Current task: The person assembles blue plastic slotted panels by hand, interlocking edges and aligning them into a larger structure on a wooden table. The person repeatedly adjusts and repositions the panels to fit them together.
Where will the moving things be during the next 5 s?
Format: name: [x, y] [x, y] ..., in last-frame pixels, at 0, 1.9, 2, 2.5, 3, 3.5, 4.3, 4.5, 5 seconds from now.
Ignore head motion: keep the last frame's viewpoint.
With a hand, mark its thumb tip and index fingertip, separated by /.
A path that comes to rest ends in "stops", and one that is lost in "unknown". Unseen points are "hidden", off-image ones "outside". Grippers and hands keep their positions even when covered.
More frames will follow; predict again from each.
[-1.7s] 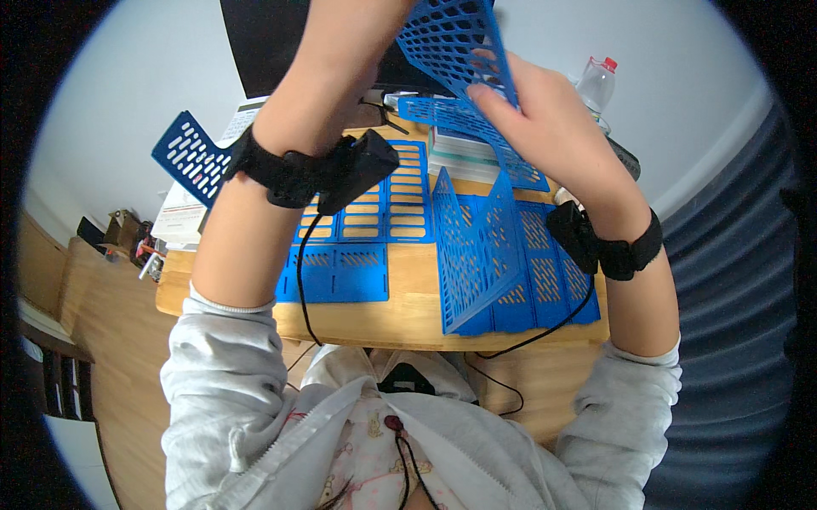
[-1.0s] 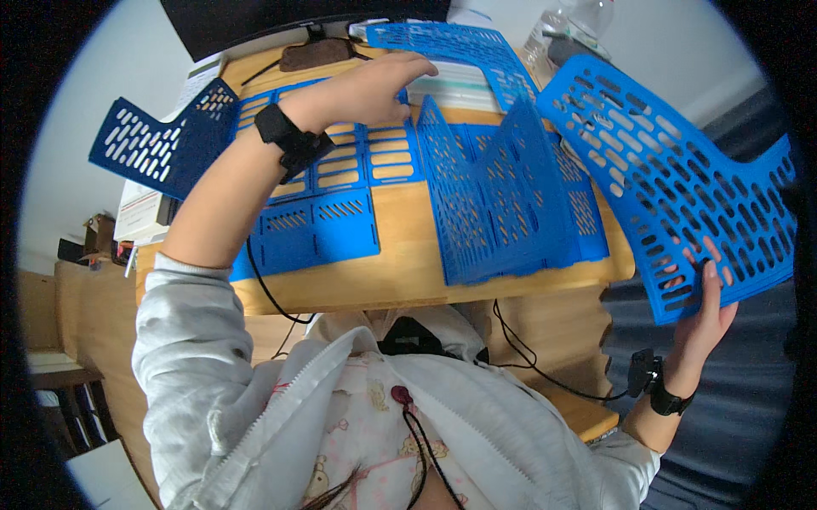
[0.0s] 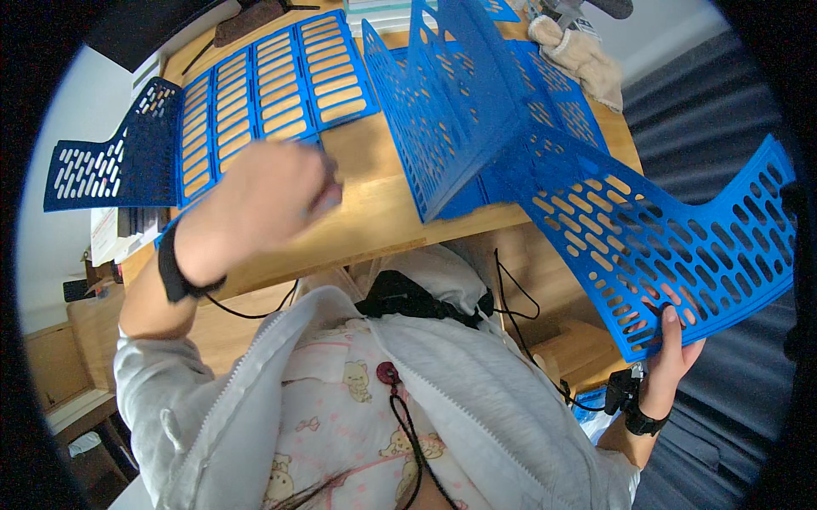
blue L-shaped slotted divider panel: [651, 249] [674, 127] [672, 116] [657, 96] [673, 118] [623, 54] [652, 90] [629, 67] [704, 144]
blue slotted base panel with upright side: [492, 127] [490, 115] stops
left hand: [328, 188]/[307, 183] [571, 216]/[569, 157] [571, 221]/[566, 158] [569, 226]/[555, 168] [560, 218]/[551, 173] [570, 218]/[557, 180] [561, 208]/[556, 183] [566, 209]/[561, 182] [563, 204]/[563, 174]
right hand: [666, 311]/[679, 285] [674, 175]/[665, 166] [670, 161]/[662, 154] [664, 132]/[656, 128] [677, 158]/[669, 148] [646, 119]/[640, 91] [667, 141]/[664, 134] [650, 121]/[647, 109] [708, 189]/[700, 174]

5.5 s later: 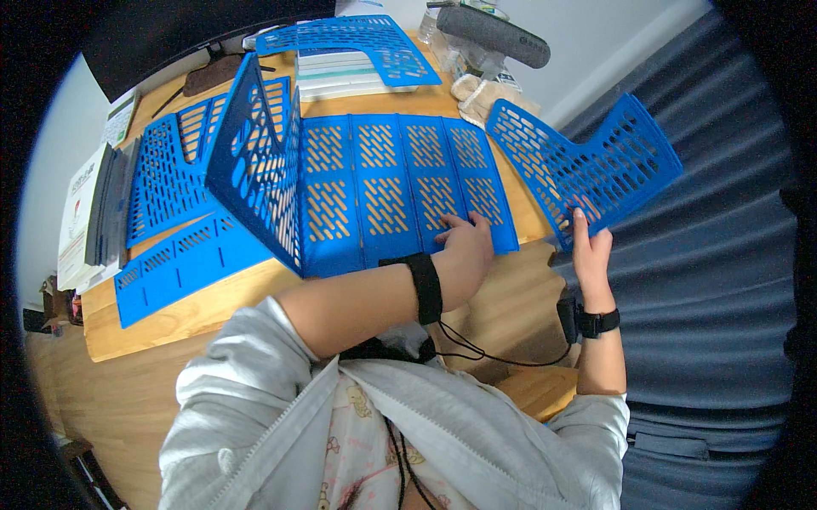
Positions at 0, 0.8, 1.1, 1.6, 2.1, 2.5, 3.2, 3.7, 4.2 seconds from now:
blue L-shaped slotted divider panel: [581, 172] [603, 187] [627, 257] [619, 288] [618, 301] [599, 306] [587, 314] [579, 305] [574, 262]
left hand: [466, 260]/[465, 237] [469, 258]/[481, 225] [475, 252]/[485, 219] [475, 245]/[484, 217] [472, 252]/[488, 219] [475, 245]/[489, 221] [476, 243]/[492, 223] stops
right hand: [578, 211]/[571, 206] [602, 229]/[596, 220] [633, 301]/[629, 285] [622, 330]/[623, 315] [614, 340]/[620, 323] [589, 342]/[592, 326] [565, 340]/[563, 329] [557, 333]/[555, 323] [557, 290]/[552, 282]

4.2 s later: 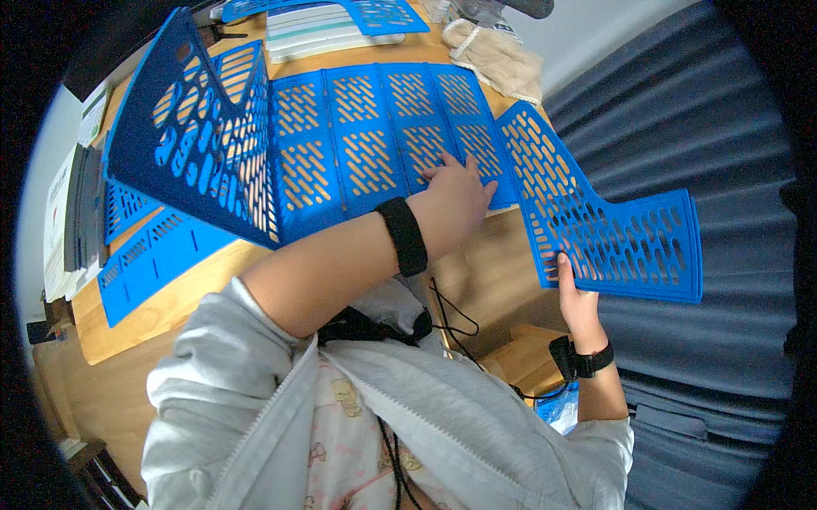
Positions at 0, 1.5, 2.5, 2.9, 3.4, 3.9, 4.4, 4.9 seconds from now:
blue L-shaped slotted divider panel: [581, 223] [554, 126] [531, 114] stops
blue L-shaped slotted divider panel: [125, 204] [125, 204] [125, 204] [99, 184] [99, 173] [93, 161] [45, 196] hidden
left hand: [469, 203]/[491, 183] [486, 221]/[501, 184] [184, 181]/[182, 123] [207, 186]/[210, 117] [201, 192]/[207, 116] [185, 176]/[189, 93] [184, 166]/[180, 65] unknown
right hand: [562, 255]/[556, 246] [540, 190]/[580, 170] [458, 151]/[479, 112] [425, 109]/[431, 78] [444, 98]/[446, 69] [467, 120]/[462, 101] [493, 116]/[475, 96] [515, 115]/[497, 86]

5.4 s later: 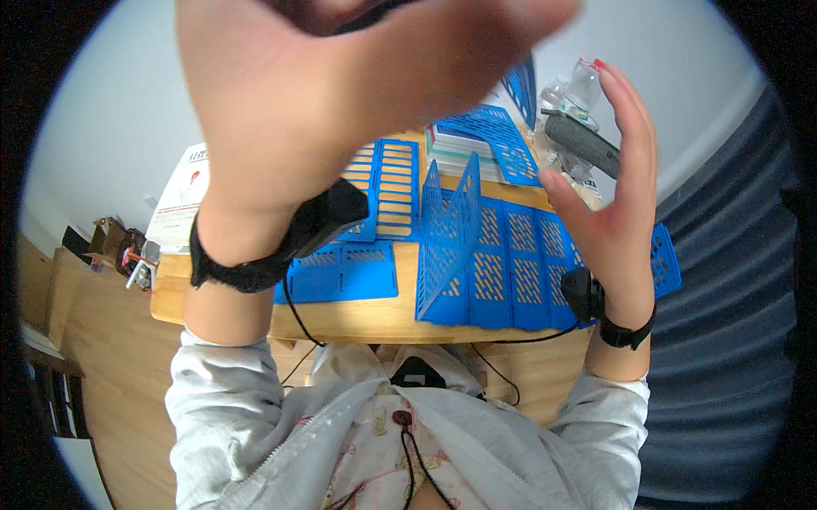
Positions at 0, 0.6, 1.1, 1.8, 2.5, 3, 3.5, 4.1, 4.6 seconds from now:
blue L-shaped slotted divider panel: [513, 83] [613, 64] [657, 268] [643, 367] [626, 386] [599, 397] [595, 377] [593, 296] [594, 263]
left hand: [351, 31]/outside [707, 172]/outside [519, 355]/[553, 331] [505, 351]/[537, 316] [496, 349]/[528, 311] [489, 344]/[525, 315] [488, 337]/[526, 315] [494, 344]/[529, 317] [494, 350]/[529, 318]
right hand: [561, 160]/[601, 88] [588, 119]/[588, 124] [667, 298]/[665, 284] [645, 398]/[647, 389] [621, 424]/[624, 411] [577, 428]/[580, 413] [571, 406]/[569, 392] [570, 324]/[570, 315] [568, 291]/[567, 284]

